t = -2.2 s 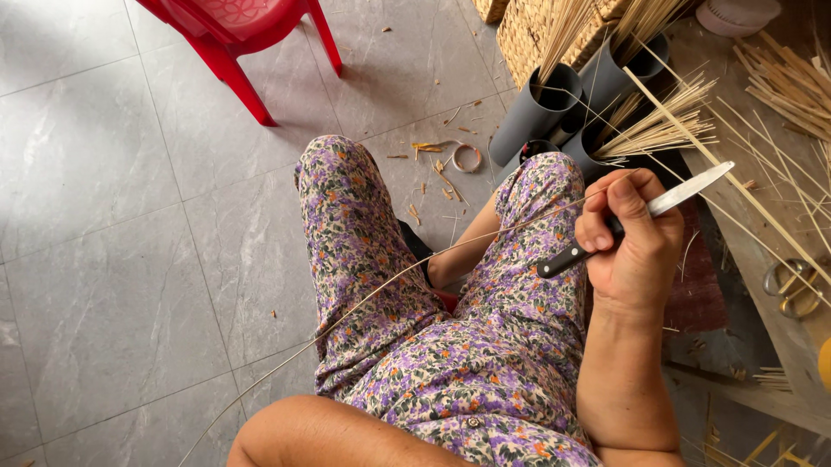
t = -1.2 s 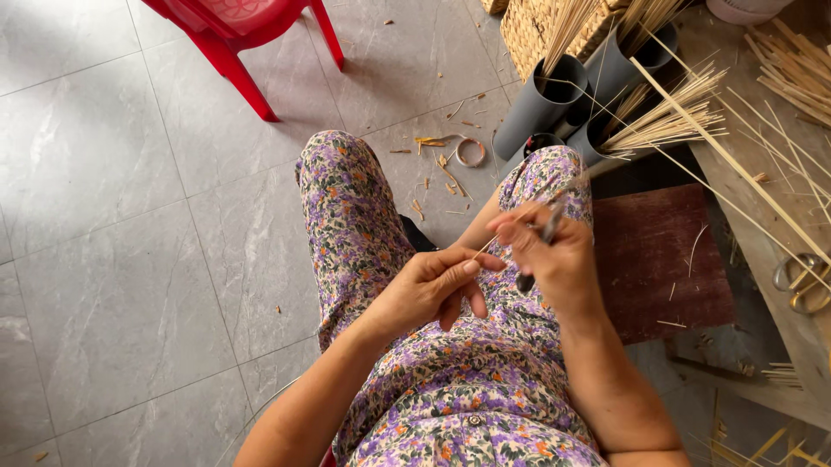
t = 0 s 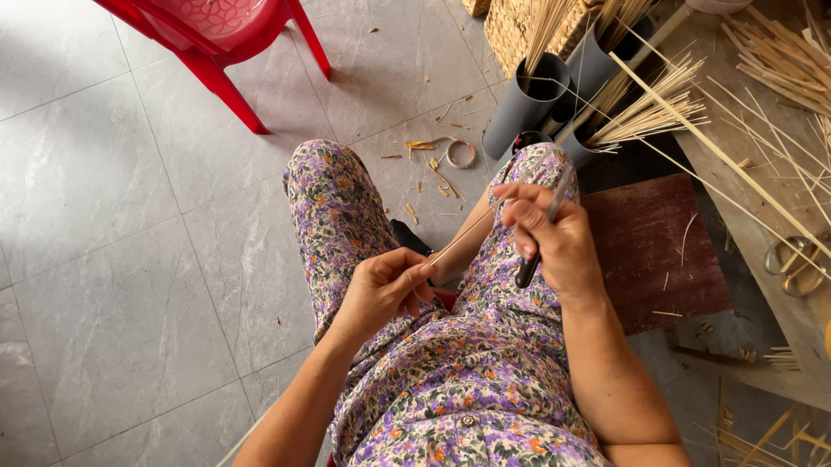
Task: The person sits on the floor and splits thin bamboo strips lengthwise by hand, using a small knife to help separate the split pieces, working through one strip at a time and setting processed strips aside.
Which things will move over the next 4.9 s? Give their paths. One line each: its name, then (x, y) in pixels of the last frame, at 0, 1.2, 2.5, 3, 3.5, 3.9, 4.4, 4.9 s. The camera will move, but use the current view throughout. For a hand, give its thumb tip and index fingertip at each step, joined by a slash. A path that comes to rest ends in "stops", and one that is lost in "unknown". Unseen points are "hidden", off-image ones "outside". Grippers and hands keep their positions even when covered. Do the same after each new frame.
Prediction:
small black-handled knife: (545, 227) (622, 198) (498, 268) (574, 241) (521, 256) (495, 260) (524, 222) (483, 245)
long thin bamboo strip: (461, 237) (498, 226) (474, 235) (477, 237) (446, 245) (434, 239) (443, 241) (426, 241)
left hand: (425, 265)/(435, 271) (437, 260)/(446, 262) (428, 273)/(446, 275) (405, 278)/(417, 280) (400, 275)/(408, 283) (399, 279)/(419, 274) (388, 288)/(402, 290) (381, 288)/(402, 280)
right hand: (522, 206)/(505, 201) (587, 175)/(576, 166) (487, 257)/(472, 223) (578, 198)/(568, 167) (510, 228)/(494, 195) (485, 241)/(465, 204) (519, 196)/(499, 168) (468, 221)/(445, 199)

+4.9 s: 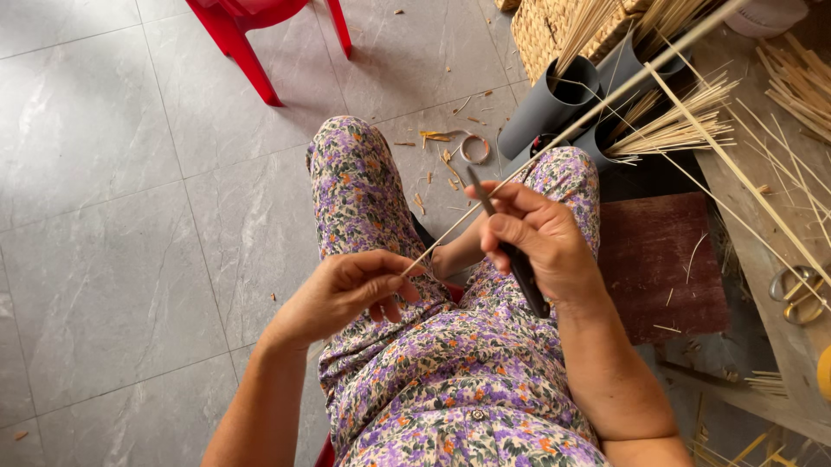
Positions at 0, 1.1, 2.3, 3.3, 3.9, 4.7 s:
small black-handled knife: (506, 243) (463, 282) (470, 284) (470, 299) stops
long thin bamboo strip: (448, 232) (198, 253) (455, 110) (494, 131) stops
left hand: (397, 276)/(418, 269) (112, 206)/(114, 180) (425, 251)/(437, 254) (433, 281)/(439, 286) (439, 288)/(442, 292) (440, 292)/(444, 296)
right hand: (495, 217)/(472, 193) (440, 268)/(419, 249) (446, 263)/(431, 236) (458, 287)/(443, 258) (457, 286)/(446, 268) (461, 287)/(452, 272)

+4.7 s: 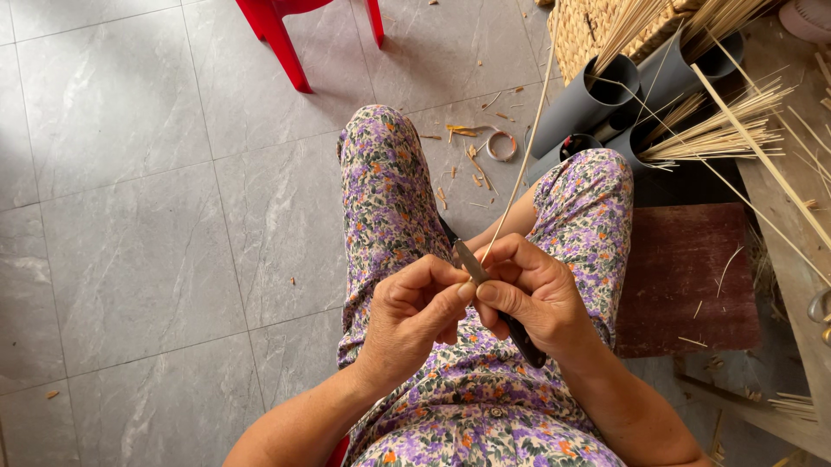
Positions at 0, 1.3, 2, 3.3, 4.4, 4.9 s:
small black-handled knife: (497, 301) (505, 293) (506, 286) (502, 276) (494, 273) (488, 280)
long thin bamboo strip: (534, 130) (533, 118) (521, 121) (525, 117) (515, 120) (505, 121)
left hand: (464, 287)/(468, 291) (469, 291)/(471, 293) (462, 264)/(469, 272) (446, 277)/(441, 285) (423, 297)/(416, 303) (423, 304)/(421, 284)
right hand: (485, 284)/(476, 268) (494, 272)/(488, 253) (490, 265)/(482, 246) (482, 250)/(478, 233) (474, 247)/(468, 231) (462, 254)/(459, 237)

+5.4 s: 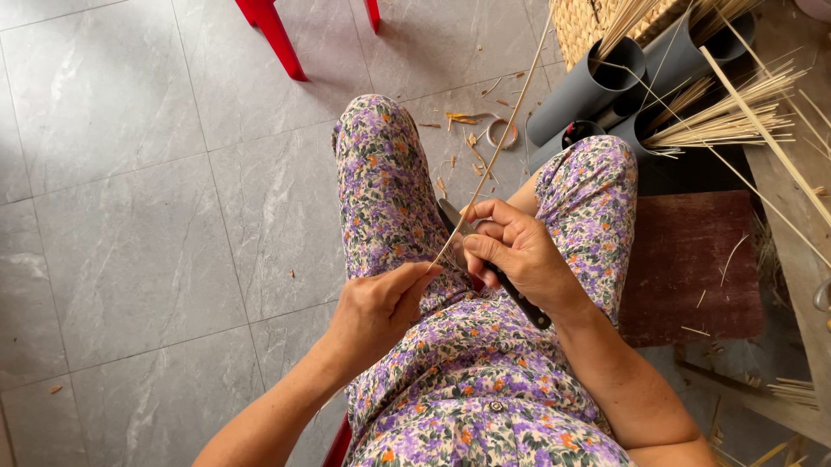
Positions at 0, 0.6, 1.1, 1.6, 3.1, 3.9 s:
small black-handled knife: (493, 265) (502, 257) (494, 264) (512, 250) (534, 239) (505, 258)
long thin bamboo strip: (512, 119) (513, 147) (507, 147) (521, 158) (529, 174) (508, 180)
left hand: (428, 281)/(435, 270) (399, 323)/(405, 304) (449, 243)/(448, 238) (444, 265)/(438, 267) (403, 284)/(401, 282) (429, 263)/(435, 247)
right hand: (470, 239)/(462, 224) (479, 230)/(473, 217) (467, 238)/(461, 220) (488, 220)/(483, 204) (513, 206)/(507, 194) (480, 230)/(474, 214)

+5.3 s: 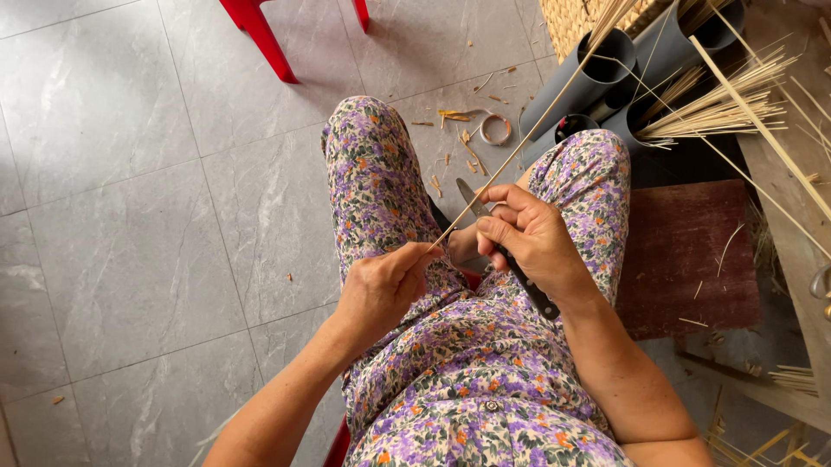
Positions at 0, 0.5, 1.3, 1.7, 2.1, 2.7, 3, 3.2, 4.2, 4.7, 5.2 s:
small black-handled knife: (505, 250) (518, 242) (502, 252) (505, 250) (488, 264) (491, 262) (521, 240) (506, 251) (529, 234) (513, 245) (543, 225)
long thin bamboo strip: (487, 188) (465, 214) (448, 230) (432, 247) (441, 234) (429, 251) (437, 257) (430, 260) (418, 267) (434, 250) (414, 275)
left hand: (428, 260)/(437, 251) (399, 285)/(408, 271) (413, 274)/(426, 266) (403, 289)/(408, 261) (433, 254)/(444, 245) (407, 285)/(420, 283) (403, 297)/(417, 284) (425, 289)/(424, 258) (403, 288)/(417, 281) (434, 257)/(445, 249) (420, 275)/(431, 270)
right hand: (482, 220)/(475, 205) (496, 212)/(490, 194) (478, 222)/(472, 203) (482, 221)/(475, 201) (463, 238)/(456, 218) (466, 238)/(458, 219) (502, 210)/(495, 194) (484, 222)/(477, 204) (508, 202)/(501, 191) (491, 215)/(485, 200) (524, 190)/(515, 182)

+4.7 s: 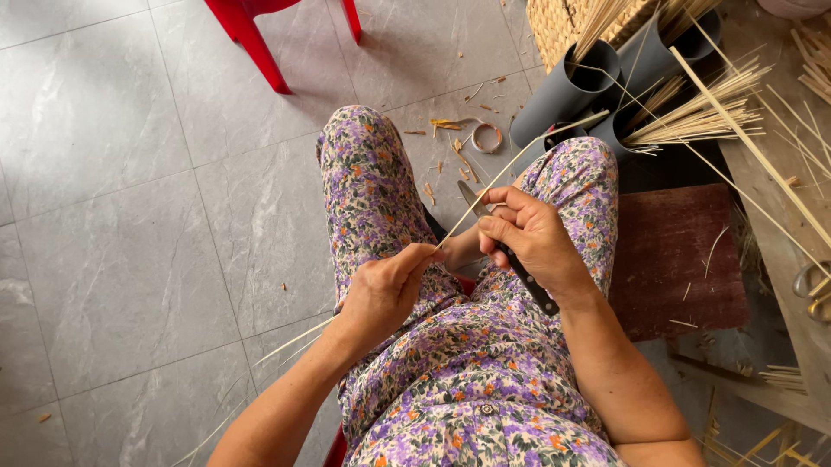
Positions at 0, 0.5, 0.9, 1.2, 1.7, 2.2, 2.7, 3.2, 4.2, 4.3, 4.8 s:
small black-handled knife: (506, 249) (535, 230) (592, 205) (583, 221) (538, 227) (698, 260) (652, 272) outside outside (823, 363) (642, 308)
long thin bamboo strip: (428, 256) (409, 281) (403, 275) (398, 262) (467, 234) (397, 218) (517, 249) (619, 308) (622, 260) (625, 253) (583, 258)
left hand: (429, 262)/(439, 254) (415, 280)/(426, 275) (395, 287)/(406, 280) (397, 267)/(410, 267) (432, 273)/(448, 261) (360, 259)/(376, 258) (420, 274)/(435, 272) (448, 280)/(459, 280) (507, 256)/(514, 250) (522, 260)/(529, 253) (563, 257)/(565, 249)
right hand: (483, 220)/(478, 206) (516, 196)/(507, 188) (576, 165)/(568, 153) (583, 163)/(570, 158) (518, 197)/(511, 195) (705, 219)/(703, 187) (624, 242)/(607, 241) outside outside outside/(824, 292) (645, 274)/(635, 270)

